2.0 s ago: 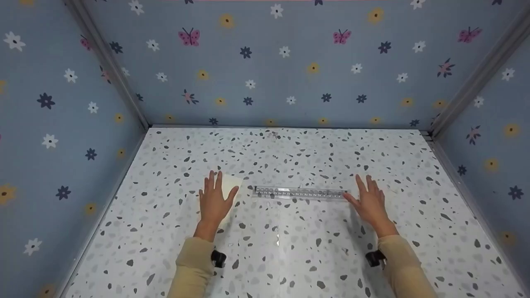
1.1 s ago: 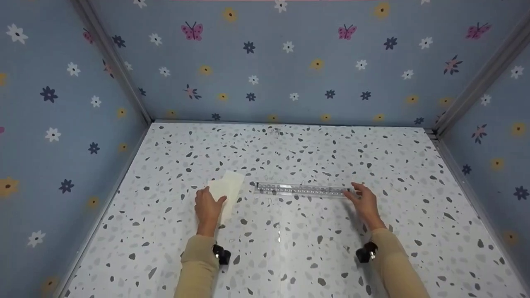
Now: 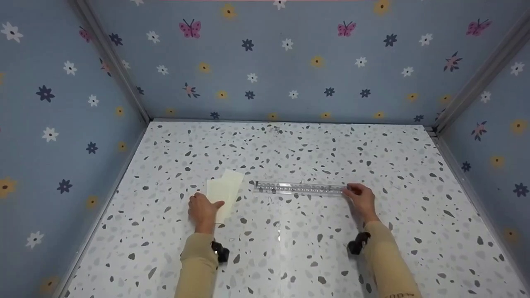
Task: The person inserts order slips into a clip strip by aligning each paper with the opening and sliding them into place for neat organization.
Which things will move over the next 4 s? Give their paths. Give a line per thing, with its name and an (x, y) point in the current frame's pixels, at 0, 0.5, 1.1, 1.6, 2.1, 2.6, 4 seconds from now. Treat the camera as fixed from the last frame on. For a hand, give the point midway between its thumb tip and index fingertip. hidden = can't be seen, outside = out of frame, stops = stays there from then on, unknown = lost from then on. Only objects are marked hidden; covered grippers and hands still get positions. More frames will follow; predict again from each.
cream paper order slip: (220, 200) (220, 200) (220, 201) (223, 202) (227, 202) (234, 204) (260, 207)
left hand: (207, 196) (205, 196) (205, 195) (209, 195) (213, 195) (219, 196) (244, 203)

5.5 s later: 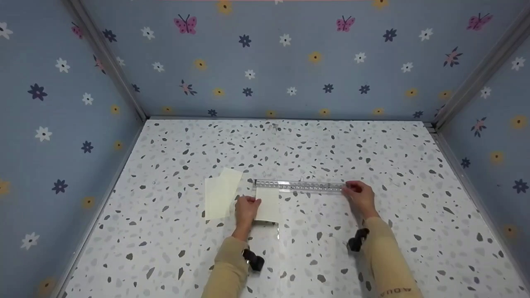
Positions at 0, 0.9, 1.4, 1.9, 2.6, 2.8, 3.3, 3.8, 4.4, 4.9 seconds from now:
cream paper order slip: (267, 204) (268, 204) (269, 205) (270, 205) (275, 204) (276, 204) (280, 204) (283, 204) (286, 205) (290, 205)
left hand: (252, 197) (253, 193) (255, 194) (256, 193) (260, 194) (261, 194) (265, 194) (269, 194) (272, 194) (276, 194)

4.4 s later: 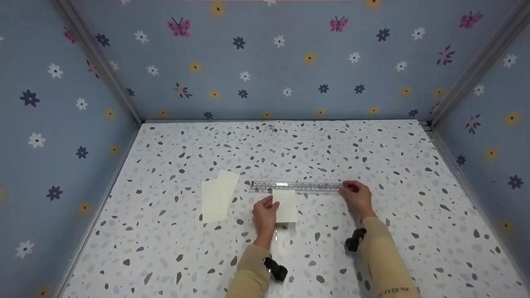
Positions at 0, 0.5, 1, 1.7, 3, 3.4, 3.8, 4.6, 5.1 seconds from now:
cream paper order slip: (284, 206) (288, 206) (291, 206) (298, 207) (307, 207) (311, 207) (314, 207) (319, 208) (323, 208)
left hand: (269, 196) (273, 195) (277, 195) (284, 196) (293, 196) (296, 196) (299, 196) (304, 197) (307, 197)

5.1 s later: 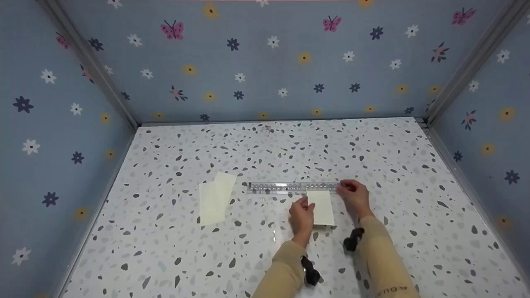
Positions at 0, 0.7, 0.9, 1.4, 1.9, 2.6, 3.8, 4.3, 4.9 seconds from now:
cream paper order slip: (320, 208) (326, 208) (327, 207) (330, 208) stops
left hand: (305, 197) (311, 196) (312, 196) (314, 196) (316, 197) (318, 197) (309, 196) (290, 193) (250, 187)

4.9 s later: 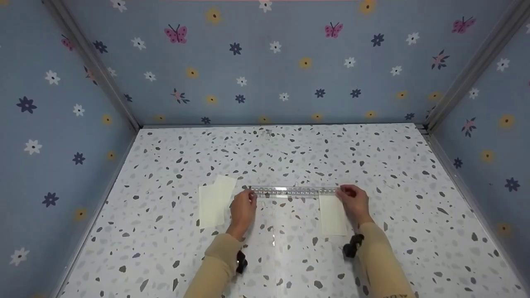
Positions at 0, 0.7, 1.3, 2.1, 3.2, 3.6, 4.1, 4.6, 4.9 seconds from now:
cream paper order slip: (210, 206) (210, 206) (211, 205) (212, 206) (210, 206) (213, 208) (217, 208) (220, 210) (225, 212)
left hand: (250, 190) (216, 193) (202, 196) (199, 201) (192, 197) (197, 199) (200, 197) (203, 202) (209, 204)

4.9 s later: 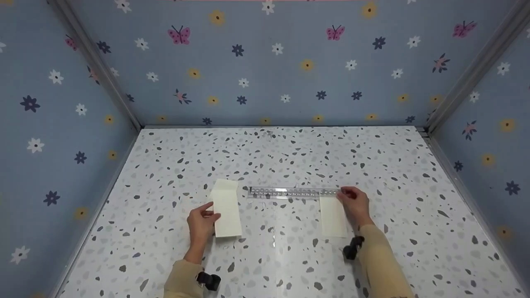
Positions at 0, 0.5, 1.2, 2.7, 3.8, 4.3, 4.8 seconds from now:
cream paper order slip: (226, 213) (236, 215) (249, 216) (261, 213) (266, 213) (270, 213) (273, 213)
left hand: (210, 204) (220, 207) (234, 208) (245, 203) (252, 203) (255, 202) (259, 203)

